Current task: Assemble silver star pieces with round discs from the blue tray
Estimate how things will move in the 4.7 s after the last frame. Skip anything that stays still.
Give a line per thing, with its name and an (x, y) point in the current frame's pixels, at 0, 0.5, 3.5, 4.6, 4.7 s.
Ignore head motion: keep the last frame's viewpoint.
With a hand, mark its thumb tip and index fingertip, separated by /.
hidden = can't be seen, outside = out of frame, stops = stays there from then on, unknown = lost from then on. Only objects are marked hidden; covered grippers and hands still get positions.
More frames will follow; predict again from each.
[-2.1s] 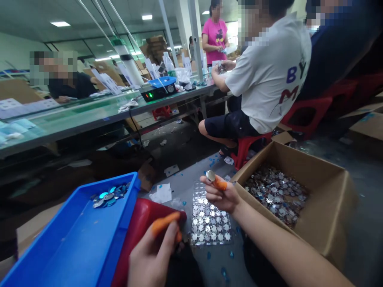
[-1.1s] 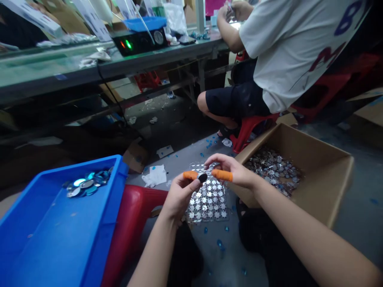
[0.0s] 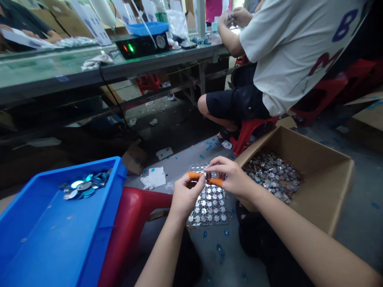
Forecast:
round metal disc: (208, 175) (209, 173) (209, 194) (203, 181) (204, 180)
silver star piece: hidden hidden (279, 167) (220, 177) (218, 179)
left hand: (206, 177)/(206, 178) (206, 185)/(206, 187) (209, 183)/(210, 181) (193, 175)/(197, 171) (193, 174)/(196, 171)
right hand: (209, 179)/(203, 172) (209, 180)/(206, 170) (272, 165)/(274, 167) (213, 178)/(213, 177) (213, 180)/(211, 179)

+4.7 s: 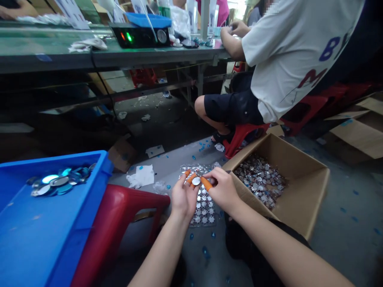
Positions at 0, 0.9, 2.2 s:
round metal disc: (196, 181) (195, 180) (195, 173)
silver star piece: (211, 180) (196, 179) (196, 172)
left hand: (186, 174)/(189, 171) (187, 172)/(187, 170) (189, 172)/(183, 161)
right hand: (205, 181)/(203, 180) (199, 186)/(198, 184) (197, 180)/(198, 173)

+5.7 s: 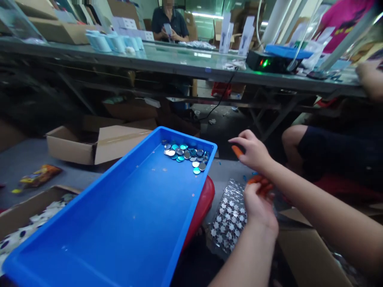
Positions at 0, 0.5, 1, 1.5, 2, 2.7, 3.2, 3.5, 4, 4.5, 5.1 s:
round metal disc with blue film: hidden (179, 153) (202, 145) (319, 198) (332, 204) (326, 204) (325, 202) (326, 201) (324, 202) (327, 203) (327, 207)
right hand: (236, 150)/(230, 143) (179, 157)/(180, 154) (202, 152)/(203, 152) (321, 209)/(316, 206) (338, 214)/(331, 210) (332, 222)/(328, 213) (331, 219)/(330, 209) (329, 216)/(326, 207) (329, 215)/(326, 208) (329, 216)/(326, 212) (329, 219)/(327, 216)

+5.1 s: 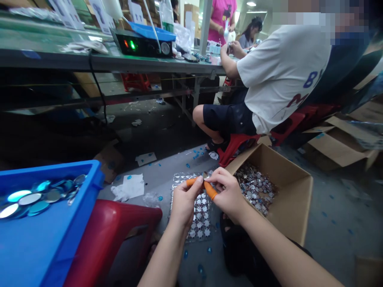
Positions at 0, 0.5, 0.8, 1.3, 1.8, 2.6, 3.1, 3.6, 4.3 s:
right hand: (207, 186)/(204, 185) (206, 190)/(202, 188) (206, 186)/(204, 184) (207, 187)/(203, 185) (208, 189)/(203, 186) (202, 185)/(201, 181) (201, 188)/(205, 183) stops

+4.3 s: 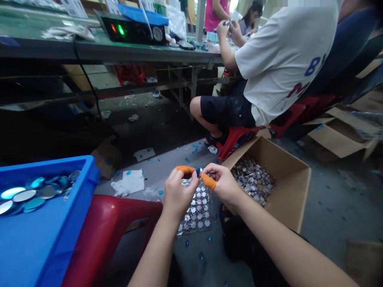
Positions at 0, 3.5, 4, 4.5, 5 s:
round metal disc with blue film: (199, 172) hidden hidden (215, 181) (214, 179)
silver star piece: hidden hidden hidden (264, 186) (246, 157)
right hand: (197, 183)/(202, 176) (262, 179)/(264, 180) (255, 198)/(258, 196) (263, 186)/(265, 186) (244, 166)/(247, 155)

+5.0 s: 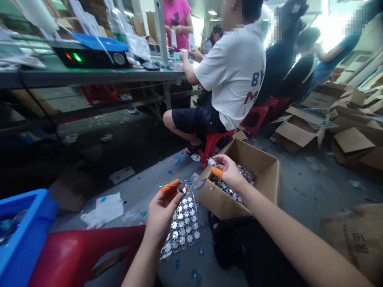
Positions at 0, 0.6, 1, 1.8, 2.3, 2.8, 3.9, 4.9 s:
round metal disc with blue film: (182, 188) (180, 185) (181, 189) (183, 189) (182, 189) (182, 190) (186, 193) (185, 204)
silver star piece: (211, 162) (184, 183) (185, 188) (185, 187) (183, 187) (183, 188) (188, 192) (187, 203)
left hand: (182, 193)/(177, 182) (180, 190)/(173, 179) (183, 192)/(177, 181) (183, 192)/(178, 184) (182, 191)/(179, 183) (182, 193)/(178, 186) (186, 195)/(183, 191) (177, 206)/(185, 197)
right hand: (210, 170)/(213, 160) (189, 192)/(177, 181) (187, 196)/(176, 184) (186, 195)/(178, 185) (184, 194)/(179, 182) (182, 197)/(180, 183) (184, 203)/(183, 187) (188, 210)/(182, 204)

